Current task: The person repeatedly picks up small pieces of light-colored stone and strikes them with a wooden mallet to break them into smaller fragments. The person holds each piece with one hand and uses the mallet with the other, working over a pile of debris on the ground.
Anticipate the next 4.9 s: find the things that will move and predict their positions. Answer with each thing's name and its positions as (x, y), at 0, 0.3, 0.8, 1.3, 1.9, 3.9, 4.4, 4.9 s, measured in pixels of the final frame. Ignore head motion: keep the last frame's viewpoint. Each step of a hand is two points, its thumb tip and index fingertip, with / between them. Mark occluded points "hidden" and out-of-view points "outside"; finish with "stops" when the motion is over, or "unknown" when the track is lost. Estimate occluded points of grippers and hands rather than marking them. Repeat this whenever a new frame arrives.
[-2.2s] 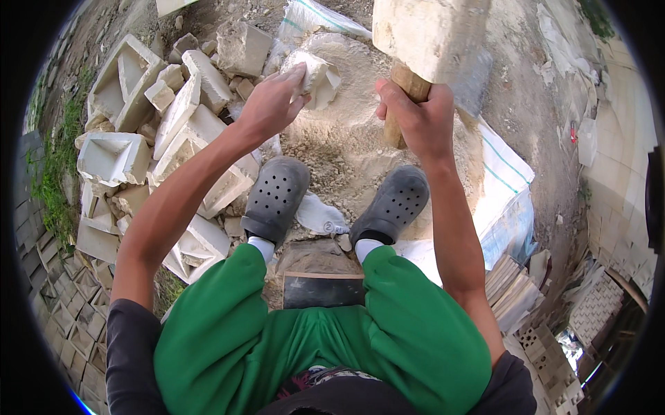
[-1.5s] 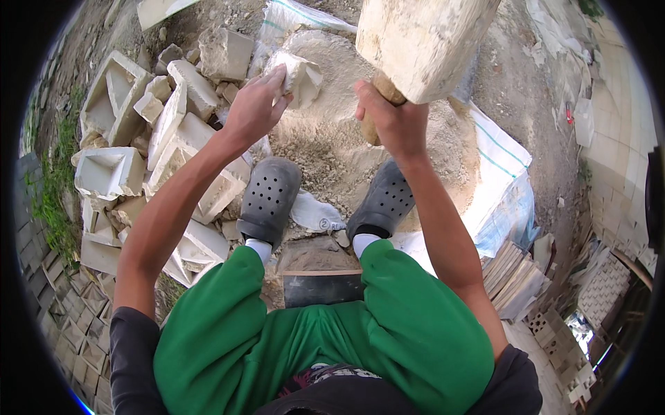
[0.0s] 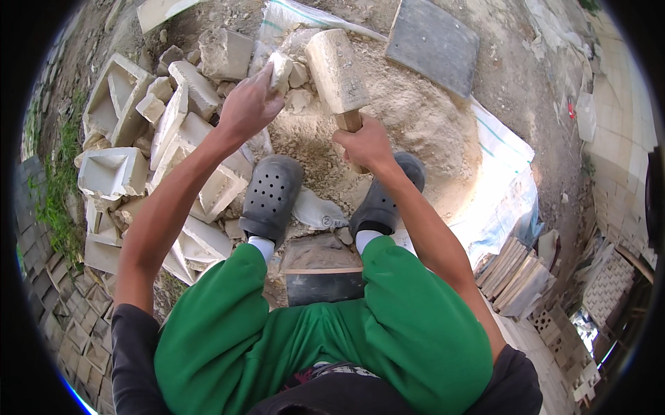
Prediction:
wooden mallet: (339, 81) (379, 78) (379, 102) (378, 102) (370, 89) (341, 86) (331, 90) (346, 67)
large angular pale stone chunk: (281, 72) (246, 69) (224, 101) stops
left hand: (278, 96)/(271, 61) (251, 87)/(238, 63) (311, 94)/(304, 57) (313, 92)/(326, 72) (295, 92)/(300, 73) (297, 94)/(288, 75) (290, 97)/(281, 74) (288, 99)/(278, 75)
right hand: (339, 135)/(345, 130) (364, 131)/(369, 131) (368, 151)/(374, 151) (367, 151)/(371, 151) (363, 140)/(368, 140) (347, 134)/(356, 129) (338, 134)/(349, 127) (337, 118)/(344, 113)

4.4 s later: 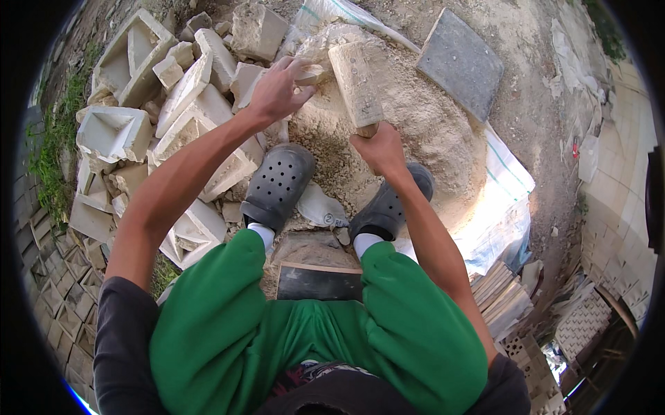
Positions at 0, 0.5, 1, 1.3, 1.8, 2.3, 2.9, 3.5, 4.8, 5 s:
wooden mallet: (356, 89) (378, 69) (423, 57) (373, 95) (404, 81) (368, 78) (375, 91) (380, 86) (417, 56) (359, 73)
left hand: (314, 88)/(309, 64) (311, 89)/(305, 64) (314, 84)/(308, 61) (330, 54)/(326, 40) (338, 59)/(345, 53) (321, 59)/(322, 51) (323, 52)/(326, 44) (335, 62)/(340, 53) (313, 91)/(306, 67) (314, 88)/(304, 67)
right hand: (356, 133)/(367, 129) (360, 118)/(367, 114) (374, 108)/(380, 106) (365, 146)/(372, 146) (390, 136)/(395, 137) (367, 130)/(376, 127) (371, 141)/(379, 139) (371, 135)/(378, 136) (380, 105)/(386, 108) (362, 120)/(370, 117)

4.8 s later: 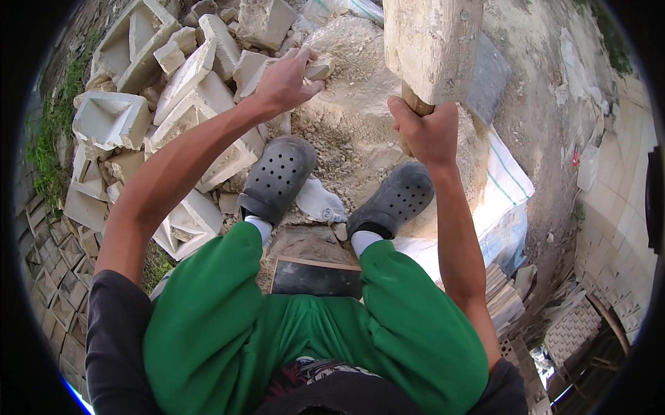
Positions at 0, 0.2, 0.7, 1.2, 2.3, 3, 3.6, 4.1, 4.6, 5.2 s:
wooden mallet: (430, 54) (368, 67) (432, 45) (419, 54) (470, 63) (419, 68) (396, 69) (446, 60) (470, 54) (450, 62)
small flat pale stone piece: (317, 71) (318, 67) (316, 54) (350, 66) (336, 56) stops
left hand: (320, 82)/(314, 57) (320, 79)/(312, 57) (316, 66)/(308, 50) (346, 79)/(340, 63) (333, 57)/(328, 44) (338, 56)/(327, 51) (338, 57)/(328, 53) (335, 57)/(327, 55) stops
right hand: (389, 102)/(395, 104) (368, 115)/(377, 113) (406, 96)/(414, 98) (401, 116)/(409, 117) (399, 106)/(404, 102) (378, 110)/(384, 106) (368, 112)/(372, 111) (376, 90)/(378, 90) (394, 84)/(399, 82) (382, 95)/(384, 95)

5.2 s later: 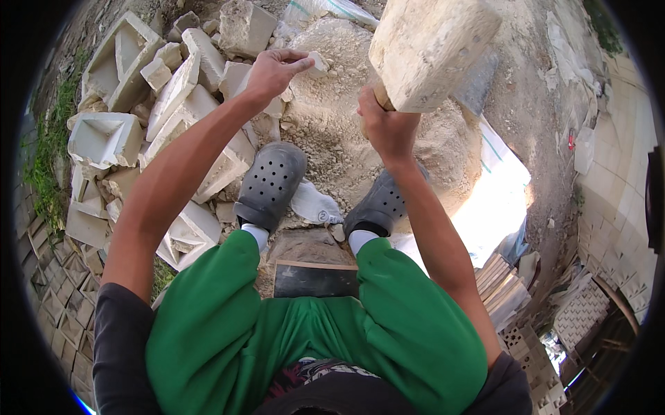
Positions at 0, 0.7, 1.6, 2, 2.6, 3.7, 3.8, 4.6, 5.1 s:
wooden mallet: (428, 54) (360, 85) (390, 75) (375, 85) (443, 50) (416, 54) (419, 64) (353, 72) (351, 81)
small flat pale stone piece: (318, 62) (314, 62) (311, 64) (315, 63) (322, 62) (315, 69) (315, 69) (311, 73) (310, 73)
left hand: (312, 63)/(304, 60) (311, 63)/(304, 58) (310, 77)/(307, 59) (310, 74)/(307, 59) (312, 71)/(311, 65) (310, 77)/(307, 70) (312, 79)/(306, 71) (314, 84)/(312, 62) (314, 84)/(311, 63)
right hand: (363, 95)/(365, 94) (351, 134)/(359, 128) (368, 122)/(375, 125) (355, 132)/(365, 130) (364, 90)/(369, 92) (363, 105)/(368, 105) (355, 109)/(360, 106) (349, 127)/(356, 129) (346, 129)/(353, 132)

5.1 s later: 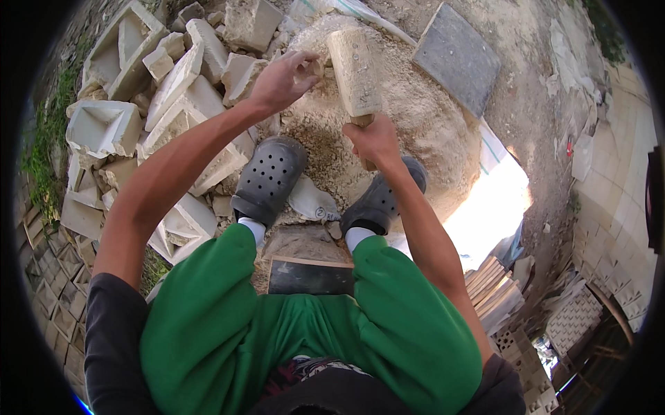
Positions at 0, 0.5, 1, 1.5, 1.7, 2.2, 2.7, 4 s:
wooden mallet: (355, 79) (360, 82) (354, 70) (362, 58) (348, 61) (345, 74) (349, 79) (397, 43)
small flat pale stone piece: (315, 68) (312, 68) (318, 68) (316, 68) (313, 69) (301, 74) stops
left hand: (318, 80)/(316, 58) (319, 79)/(317, 57) (319, 79)/(318, 58) (318, 79)/(309, 58) (319, 80)/(307, 60) (309, 84)/(298, 65) stops
right hand: (348, 126)/(355, 129) (350, 127)/(354, 133) (352, 117)/(358, 113) (345, 114)/(354, 111) (349, 115)/(358, 118) (353, 122)/(364, 119) (353, 123)/(361, 119) (377, 97)/(384, 93)

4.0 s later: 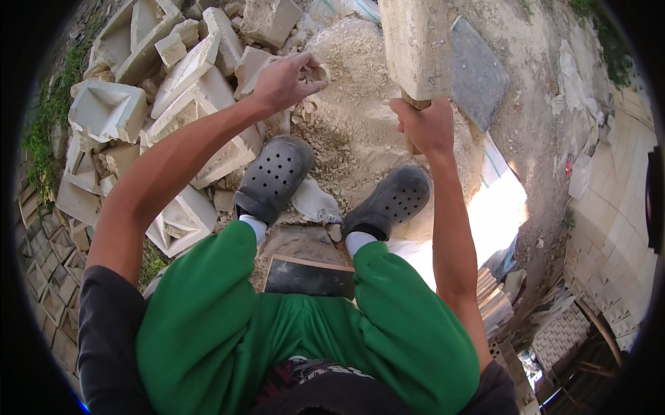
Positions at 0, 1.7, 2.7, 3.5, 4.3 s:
wooden mallet: (418, 54) (429, 62) (409, 56) (413, 88) (398, 55)
small pale stone fragment: hidden hidden (287, 91) (335, 66) (332, 68)
left hand: (324, 85)/(312, 69) (288, 77)/(290, 57) (308, 113)/(305, 113) (348, 76)/(342, 67) (339, 74)/(337, 63)
right hand: (392, 105)/(399, 102) (370, 125)/(374, 116) (385, 115)/(389, 118) (399, 139)/(402, 146) (390, 118)/(396, 119)

